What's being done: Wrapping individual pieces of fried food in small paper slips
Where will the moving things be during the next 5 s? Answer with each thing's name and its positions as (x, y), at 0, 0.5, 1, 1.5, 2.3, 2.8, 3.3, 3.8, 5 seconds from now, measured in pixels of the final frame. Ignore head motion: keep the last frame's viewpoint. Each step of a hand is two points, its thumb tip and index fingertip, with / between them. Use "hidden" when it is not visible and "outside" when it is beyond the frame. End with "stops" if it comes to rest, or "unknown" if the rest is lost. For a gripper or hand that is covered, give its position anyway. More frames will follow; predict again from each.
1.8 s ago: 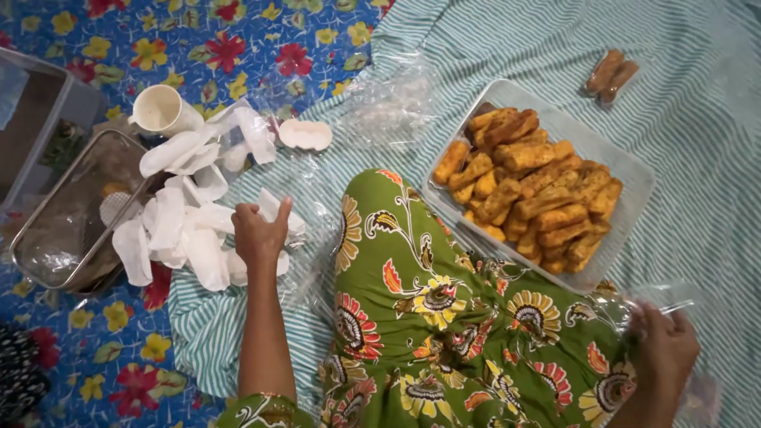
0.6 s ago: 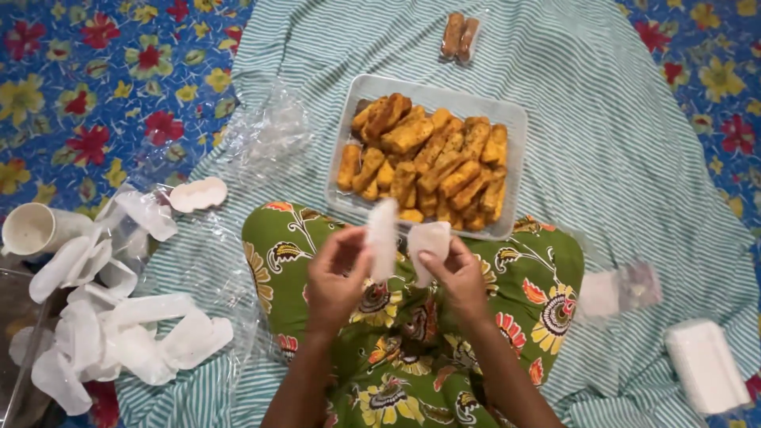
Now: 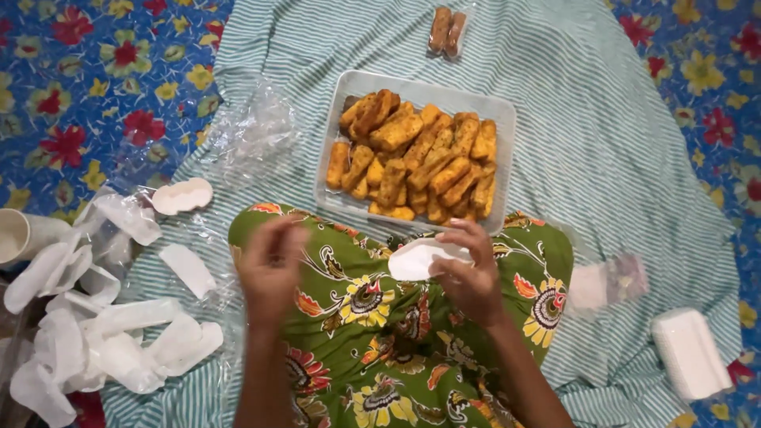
white paper slip: (422, 259) (429, 248) (449, 245) (418, 189) (306, 137) (295, 140) (288, 137) (301, 138) (387, 166)
fried food roll: (376, 112) (376, 112) (376, 112) (376, 112) (376, 112) (370, 113) (366, 111) (381, 103) (398, 172)
left hand: (302, 231)/(293, 215) (415, 253)/(414, 234) (436, 243)/(431, 237) (392, 163)/(417, 167) (272, 136)/(290, 126) (259, 136)/(280, 128) (253, 132)/(272, 124) (271, 136)/(287, 127) (389, 156)/(397, 159)
right hand: (430, 255)/(435, 266) (468, 251)/(469, 256) (450, 235)/(447, 226) (411, 184)/(432, 157) (371, 134)/(388, 89) (365, 101)/(399, 107) (363, 108)/(385, 99) (387, 93)/(400, 82) (400, 162)/(402, 142)

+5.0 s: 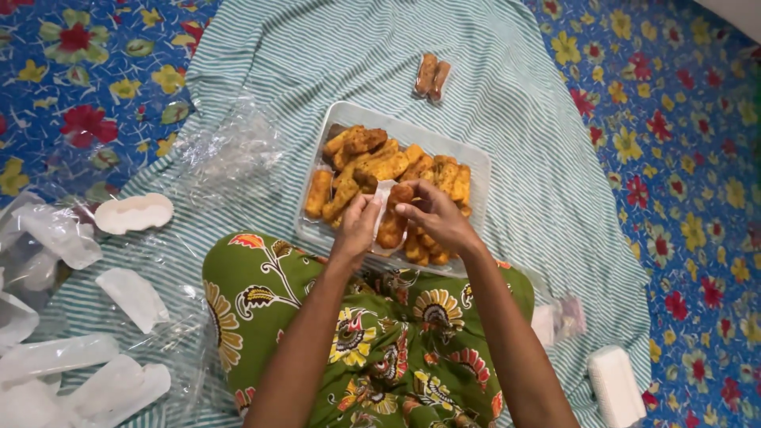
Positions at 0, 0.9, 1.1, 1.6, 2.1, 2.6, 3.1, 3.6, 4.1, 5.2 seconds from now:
white paper slip: (382, 208) (379, 213) (376, 213) (380, 221) (417, 260) (430, 254) (440, 241) (436, 235) (446, 239) (440, 237)
fried food roll: (394, 216) (388, 218) (386, 217) (389, 219) (416, 258) (424, 265) (433, 251) (431, 247) stops
left hand: (383, 198)/(389, 201) (374, 197)/(384, 204) (377, 190)/(388, 199) (379, 194)/(387, 194) (419, 231)/(427, 236) (420, 244)/(420, 249) (426, 264)/(420, 248) (427, 267)/(424, 237) (427, 259)/(426, 231) (420, 262)/(423, 236)
right hand: (398, 208)/(399, 187) (399, 203)/(397, 188) (400, 201)/(398, 188) (413, 210)/(408, 203) (454, 234)/(414, 224) (472, 253)/(426, 238) (479, 245)/(441, 227) (473, 245)/(436, 224) (474, 243)/(441, 221) (455, 233)/(442, 226)

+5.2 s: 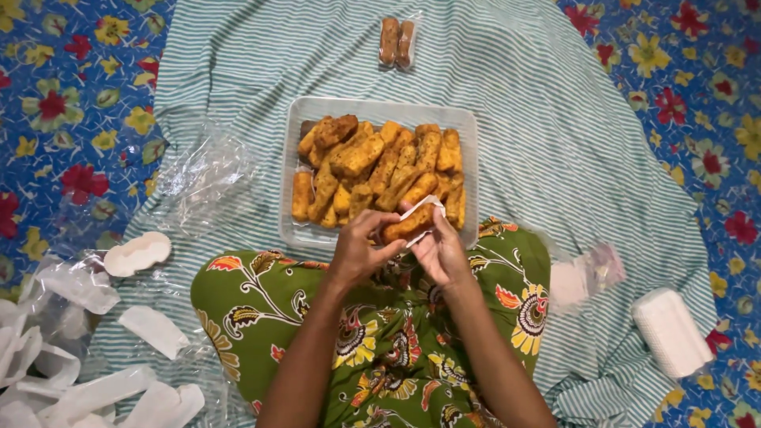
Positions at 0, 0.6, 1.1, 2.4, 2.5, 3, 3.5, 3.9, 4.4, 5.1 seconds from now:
white paper slip: (420, 214) (425, 213) (429, 214) (433, 207) (432, 207) (429, 211) (429, 214) (423, 209) (432, 187) (423, 186)
fried food roll: (409, 222) (415, 220) (418, 219) (422, 217) (421, 216) (416, 223) (414, 225) (407, 213) (420, 189) (417, 186)
left hand: (403, 245)/(399, 217) (403, 243)/(400, 212) (407, 241)/(403, 214) (413, 238)/(407, 216) (413, 238)/(406, 215) (409, 243)/(400, 217) (412, 245)/(398, 219) (400, 237)/(391, 213) (414, 210)/(409, 186) (411, 209)/(402, 188)
right hand: (435, 207)/(421, 202) (442, 205)/(427, 199) (443, 201)/(426, 196) (442, 204)/(429, 201) (442, 207)/(429, 204) (436, 216)/(425, 211) (445, 214)/(422, 215) (444, 200)/(415, 199) (462, 176)/(441, 178) (434, 179)/(436, 169)

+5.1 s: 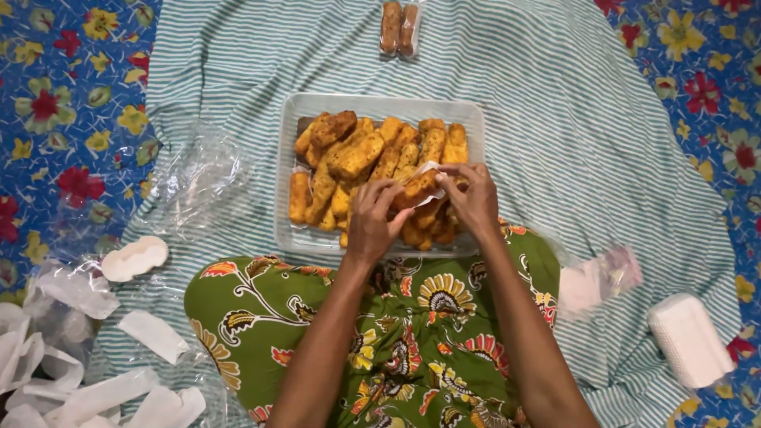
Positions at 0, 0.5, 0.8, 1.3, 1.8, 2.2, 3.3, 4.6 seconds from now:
white paper slip: (422, 190) (419, 192) (405, 204) (405, 204) (405, 204) (405, 204) (405, 204) (433, 184)
white paper slip: (153, 335) (153, 335) (153, 335) (153, 335) (153, 335) (153, 335) (105, 326) (453, 253)
left hand: (412, 210)/(403, 189) (409, 212)/(400, 189) (371, 200)/(351, 197) (369, 202)/(359, 165) (336, 185)/(358, 151) (294, 152)/(264, 134) (92, 318)/(86, 315) (418, 214)/(401, 179)
right hand: (437, 178)/(440, 166) (437, 178)/(443, 169) (443, 179)/(450, 179) (401, 178)/(349, 166) (363, 164)/(360, 127) (405, 188)/(325, 168) (466, 241)/(449, 222) (471, 237)/(455, 222)

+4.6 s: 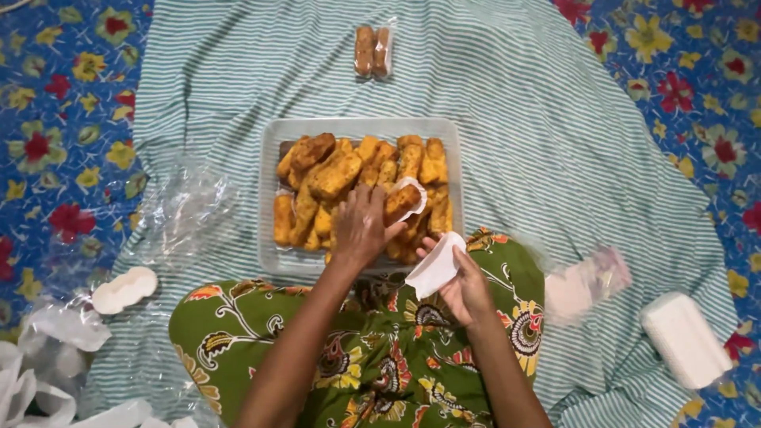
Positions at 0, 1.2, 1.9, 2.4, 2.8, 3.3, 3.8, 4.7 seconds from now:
white paper slip: (413, 199) (435, 252) (405, 196) (397, 213) stops
white paper slip: (435, 265) (442, 260) (433, 268) (427, 267) (335, 255) (129, 283) (99, 292) (99, 292)
fried food roll: (401, 201) (426, 254) (391, 204) (386, 210) stops
small clear plastic bag: hidden hidden hidden hidden hidden (574, 286) (520, 257) (417, 308)
left hand: (401, 229)/(381, 196) (429, 271)/(420, 252) (389, 220)/(379, 208) (421, 278)/(403, 235) (321, 286)/(311, 257) (148, 287)/(108, 278) (360, 275)/(364, 267) (401, 319)/(406, 307)
right hand: (453, 248)/(438, 234) (455, 248)/(437, 233) (441, 262)/(437, 242) (429, 268)/(435, 252) (455, 290)/(466, 269) (557, 281)/(558, 271) (545, 268)/(542, 268) (430, 299)/(428, 298)

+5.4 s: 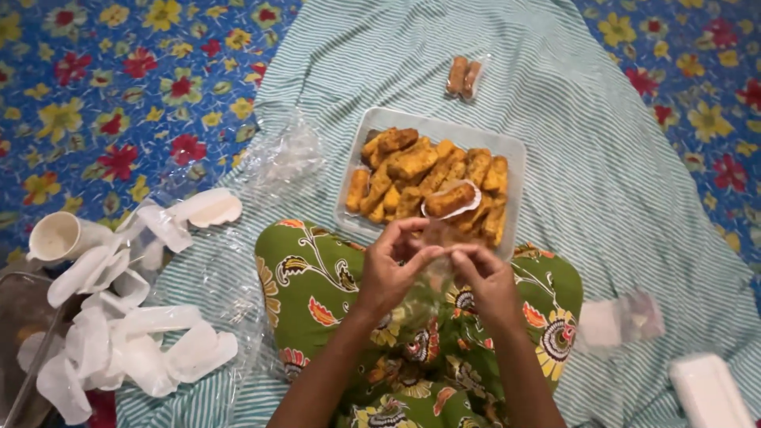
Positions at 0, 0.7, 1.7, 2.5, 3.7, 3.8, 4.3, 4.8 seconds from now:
small clear plastic bag: (433, 273) (449, 290) (476, 310) (482, 312) (484, 257) (489, 255) (508, 256) (528, 252)
left hand: (440, 251)/(426, 220) (448, 247)/(446, 235) (445, 258)/(447, 259) (443, 286)/(442, 271) (461, 290)/(476, 283) (464, 293)/(483, 277) (472, 297)/(491, 279) (455, 222)/(444, 175)
right hand: (455, 259)/(449, 253) (449, 255)/(457, 273) (471, 262)/(454, 272) (457, 269)/(449, 268) (502, 250)/(471, 230) (502, 247)/(475, 229) (511, 242)/(495, 233) (536, 236)/(521, 229)

